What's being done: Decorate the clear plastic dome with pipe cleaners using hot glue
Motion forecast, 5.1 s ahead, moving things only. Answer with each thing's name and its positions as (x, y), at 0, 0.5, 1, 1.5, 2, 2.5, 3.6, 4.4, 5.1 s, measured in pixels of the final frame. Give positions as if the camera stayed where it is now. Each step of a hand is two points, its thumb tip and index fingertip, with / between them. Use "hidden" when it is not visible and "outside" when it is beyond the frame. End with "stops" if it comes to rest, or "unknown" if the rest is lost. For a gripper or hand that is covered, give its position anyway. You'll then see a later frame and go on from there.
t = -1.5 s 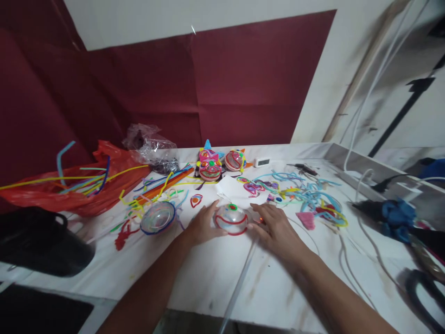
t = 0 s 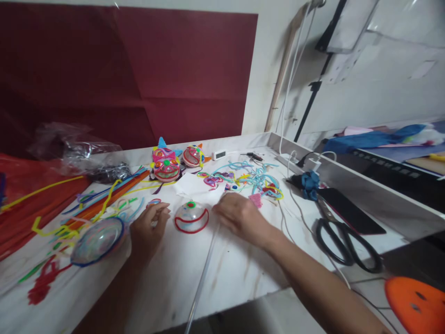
short pink pipe cleaner: hidden hidden hidden (223, 179) (195, 209) (196, 213) (192, 217) (198, 221) hidden
left hand: (164, 209)/(168, 206) (166, 212)/(171, 211) (167, 213)/(172, 213) (171, 212)/(175, 209) (192, 213)/(193, 218) (191, 218)/(193, 220) (186, 220)/(191, 222) (189, 222)/(196, 221) (183, 223)/(191, 226)
right hand: (216, 210)/(212, 219) (237, 180)/(232, 185) unknown

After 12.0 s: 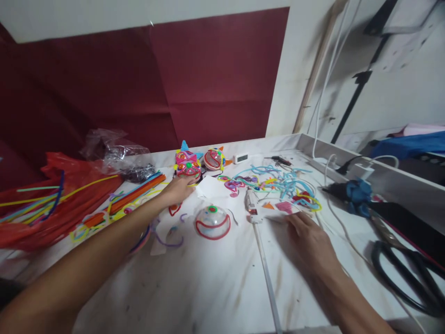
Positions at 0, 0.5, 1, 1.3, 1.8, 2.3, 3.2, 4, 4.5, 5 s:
white paper sheet: (212, 189) (215, 175) (210, 173) (207, 178) (204, 181) stops
short lavender pipe cleaner: hidden hidden hidden hidden hidden hidden hidden (191, 198) (201, 206) (214, 220)
left hand: (190, 190)/(194, 186) (197, 174)/(200, 170) (196, 172)/(193, 165) (193, 176)/(192, 176) (182, 185)/(186, 180) (182, 211)/(184, 215) unknown
right hand: (292, 223)/(281, 223) (292, 223)/(281, 223) (291, 225)/(280, 224) (289, 226)/(281, 224) (291, 227)/(282, 224) (290, 226)/(280, 225) (288, 225)/(276, 224) (183, 201)/(196, 207) (201, 204)/(204, 204) (221, 221)/(218, 219)

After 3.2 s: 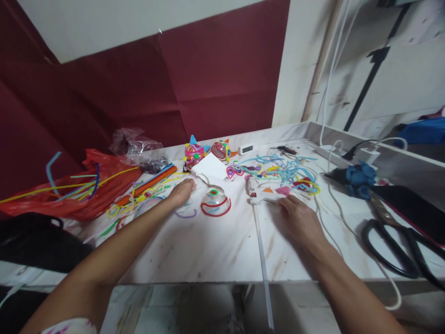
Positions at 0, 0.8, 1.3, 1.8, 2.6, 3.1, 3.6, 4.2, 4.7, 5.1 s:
short lavender pipe cleaner: hidden (197, 182) (205, 188) (217, 201) (219, 203) stops
right hand: (285, 207)/(275, 207) (190, 183)/(200, 187) (205, 187)/(207, 186) (223, 201)/(220, 200) unknown

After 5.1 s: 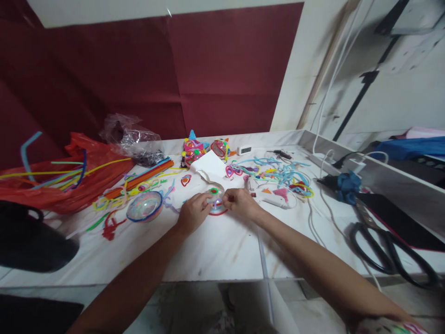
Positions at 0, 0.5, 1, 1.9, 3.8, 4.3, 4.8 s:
short lavender pipe cleaner: (217, 204) (217, 202) (216, 202) (215, 203) (250, 212) (242, 188) hidden
right hand: (227, 203)/(224, 206) (223, 202)/(222, 205) (223, 203)/(222, 206) (223, 203)/(222, 205) (259, 214)/(253, 214) (250, 190)/(245, 190) (283, 159)/(279, 160)

